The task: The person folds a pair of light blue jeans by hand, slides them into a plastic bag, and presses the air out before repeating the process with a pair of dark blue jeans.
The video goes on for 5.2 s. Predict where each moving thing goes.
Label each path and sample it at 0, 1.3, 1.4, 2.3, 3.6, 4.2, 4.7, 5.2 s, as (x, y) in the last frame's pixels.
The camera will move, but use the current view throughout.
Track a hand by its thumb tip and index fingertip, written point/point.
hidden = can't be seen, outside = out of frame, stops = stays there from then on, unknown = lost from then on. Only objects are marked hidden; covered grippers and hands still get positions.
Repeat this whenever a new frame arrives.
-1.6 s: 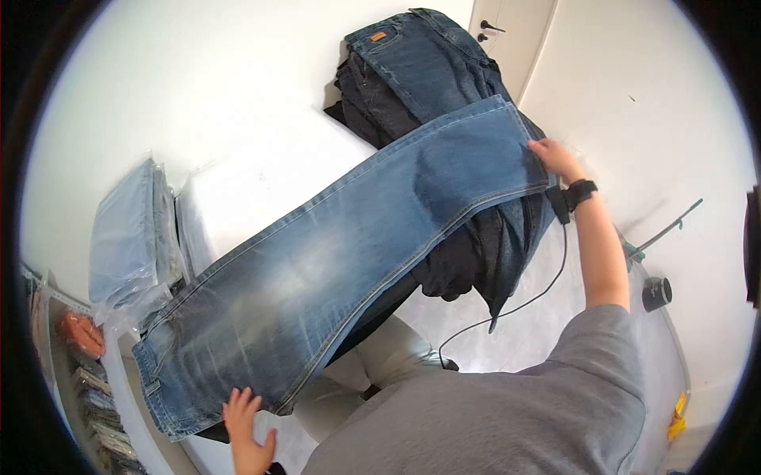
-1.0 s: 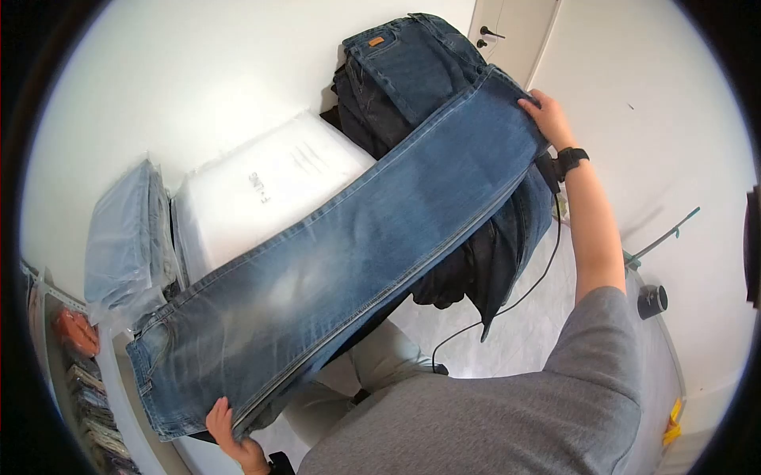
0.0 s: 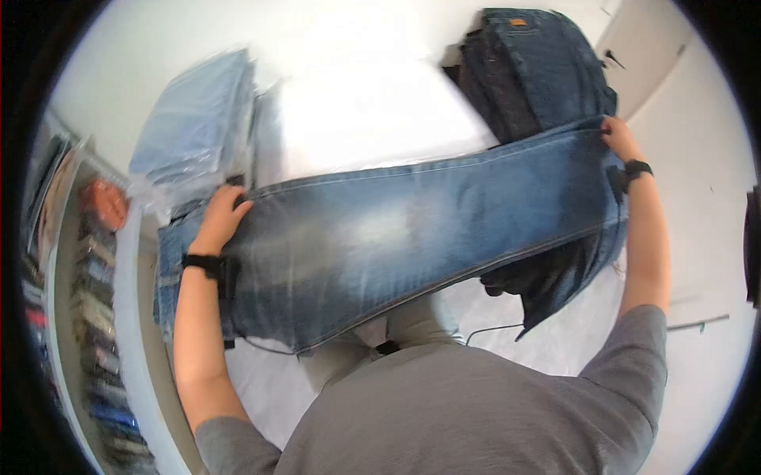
light blue faded jeans: (392, 235) (393, 225) (389, 214) (366, 240) (328, 260) (332, 251) (346, 255) (346, 249)
left hand: (246, 202)/(242, 193) (190, 273)/(176, 258) (193, 275)/(179, 257) (240, 224)/(237, 201) (267, 354)/(258, 343) (185, 327)/(183, 312) (308, 358)/(301, 343) (284, 344)/(285, 330)
right hand: (605, 135)/(605, 128) (646, 119)/(651, 115) (648, 131)/(652, 130) (406, 306)/(375, 270) (352, 329)/(321, 313) (350, 331)/(325, 314) (352, 336)/(330, 318) (377, 305)/(367, 297)

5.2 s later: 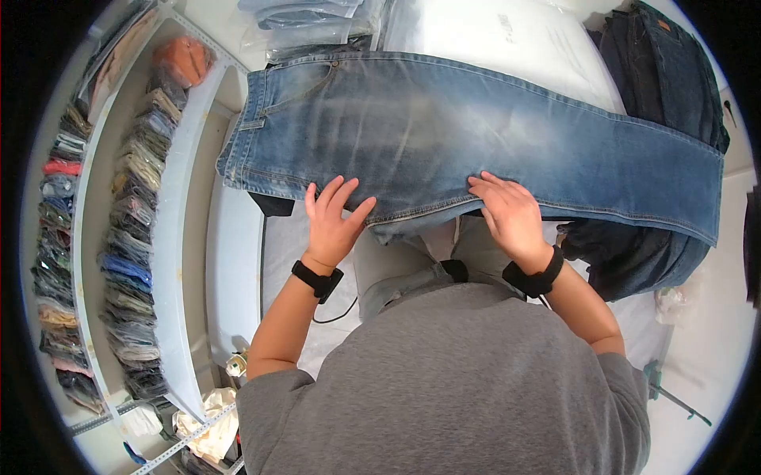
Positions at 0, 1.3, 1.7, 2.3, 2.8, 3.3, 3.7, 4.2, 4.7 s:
light blue faded jeans: (464, 140) (435, 122) (430, 114) (452, 114) (483, 125) (508, 139) (536, 146) (537, 139) (524, 132)
left hand: (358, 216)/(370, 198) (252, 182)/(257, 157) (245, 151)/(248, 138) (252, 121)/(246, 128) (368, 136)/(373, 117) (388, 133)/(389, 110) stops
right hand: (483, 205)/(477, 192) (431, 162)/(448, 157) (429, 132)/(450, 137) (412, 137)/(412, 105) (395, 164)/(385, 132) (548, 174)/(559, 187) (679, 215)/(686, 212) (717, 222)/(710, 216) (739, 183)/(730, 168)

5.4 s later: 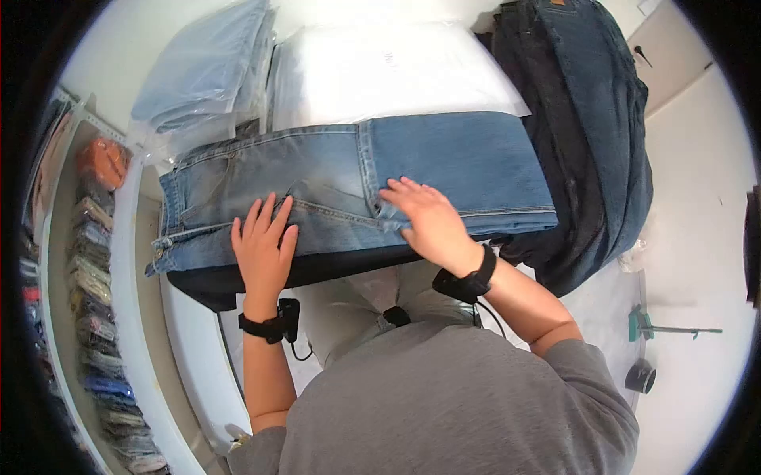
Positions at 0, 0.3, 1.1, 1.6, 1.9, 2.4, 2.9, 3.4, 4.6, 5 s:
light blue faded jeans: (357, 188) (339, 188) (340, 186) (340, 186) (340, 186) (330, 187) (330, 191) (410, 138) (447, 184) (446, 179)
left hand: (293, 228)/(287, 201) (294, 227)/(288, 200) (293, 229)/(288, 201) (291, 227)/(287, 201) (294, 229)/(287, 201) (182, 244)/(180, 269) (159, 219)/(151, 222) (469, 200)/(479, 180) (380, 267)/(382, 238) (389, 222)/(403, 191)
right hand: (409, 226)/(386, 191) (373, 238)/(356, 193) (405, 251)/(398, 204) (455, 207)/(455, 175) (323, 258)/(307, 224) (324, 259)/(305, 223) (327, 259)/(311, 224) (506, 171)/(476, 171) (535, 189)/(525, 169) (502, 201)/(500, 172)

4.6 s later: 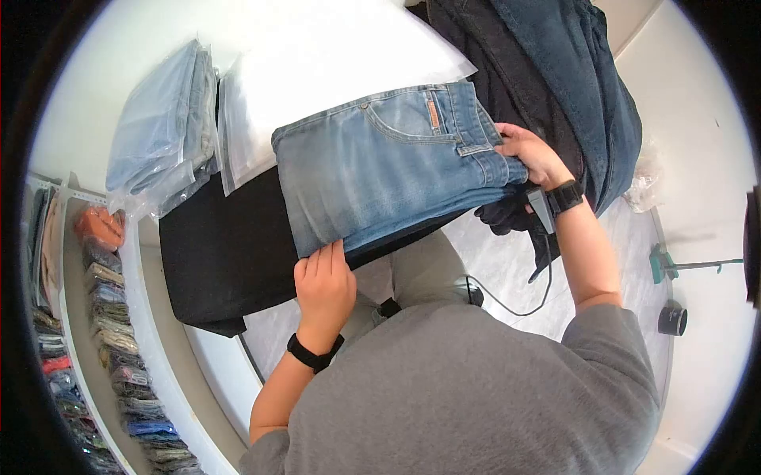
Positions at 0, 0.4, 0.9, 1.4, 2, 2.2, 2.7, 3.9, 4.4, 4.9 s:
light blue faded jeans: (392, 170) (377, 168) (383, 166) (351, 212) (343, 215) (346, 215) (352, 207) (413, 190) (409, 196) (447, 185)
left hand: (344, 268)/(337, 240) (330, 226)/(335, 192) (314, 203)/(283, 192) (267, 263)/(248, 249) (259, 278)/(252, 245) (265, 279)/(257, 247) (311, 282)/(267, 202) (457, 286)/(462, 226) (449, 281)/(461, 221) (251, 208)/(239, 184)
right hand: (495, 149)/(480, 131) (448, 173)/(441, 143) (476, 150)/(496, 141) (450, 201)/(454, 185) (446, 206)/(432, 191) (459, 186)/(456, 150) (366, 253)/(345, 223) (477, 213)/(455, 215) (457, 251)/(446, 218) (502, 245)/(485, 213)

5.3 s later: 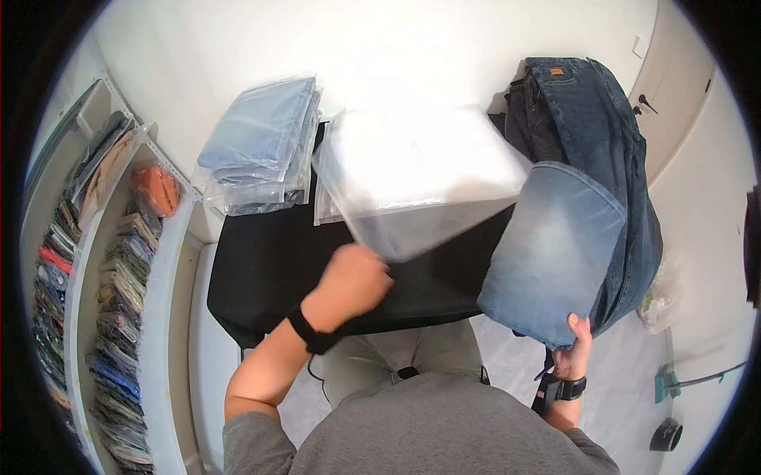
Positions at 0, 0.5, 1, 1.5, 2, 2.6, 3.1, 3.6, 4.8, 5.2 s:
light blue faded jeans: (553, 252) (610, 255) (607, 257) (590, 255) (556, 261) (455, 300) (458, 274) (441, 210) (405, 206) (412, 202)
clear plastic bag: (416, 184) (430, 241) (417, 223) (415, 213) (409, 213) (419, 189) (425, 182) (453, 204) (415, 221) (421, 232)
left hand: (385, 283)/(374, 278) (354, 210)/(348, 189) (340, 183)/(342, 169) (384, 238)/(382, 225) (368, 276)/(373, 271) (359, 225)/(405, 189) (398, 249)/(439, 220) (470, 282)/(505, 256) (407, 301)/(442, 280) (385, 323)/(413, 308)
right hand: (570, 319)/(569, 293) (613, 326)/(606, 310) (608, 323)/(604, 311) (602, 323)/(598, 308) (578, 326)/(580, 305) (497, 344)/(498, 307) (492, 298)/(488, 271) (472, 224)/(468, 225) (478, 179)/(487, 178) (483, 216)/(492, 206)

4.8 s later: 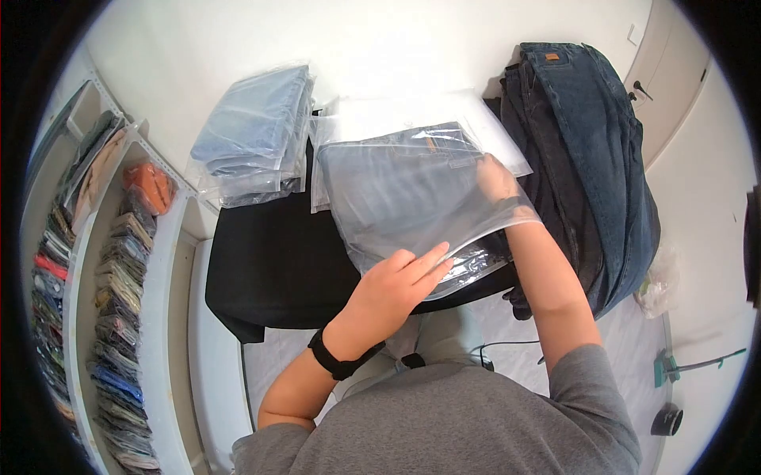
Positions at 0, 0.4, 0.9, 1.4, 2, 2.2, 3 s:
light blue faded jeans: (404, 190) (413, 185) (402, 176) (390, 152) (409, 156) stops
clear plastic bag: (416, 204) (424, 215) (413, 217) (392, 205) (407, 205) (407, 205) (426, 219)
left hand: (413, 285)/(448, 262) (390, 308)/(418, 292) (345, 314)/(352, 290) (356, 318)/(367, 298) (343, 325)/(357, 310) (344, 325)/(356, 310) (323, 337)/(324, 323)
right hand: (476, 162)/(485, 162) (483, 199)/(491, 189) (430, 184)/(422, 194) (405, 147)/(402, 154) (428, 152)/(428, 163) (440, 153)/(437, 161) (532, 347)/(511, 335)

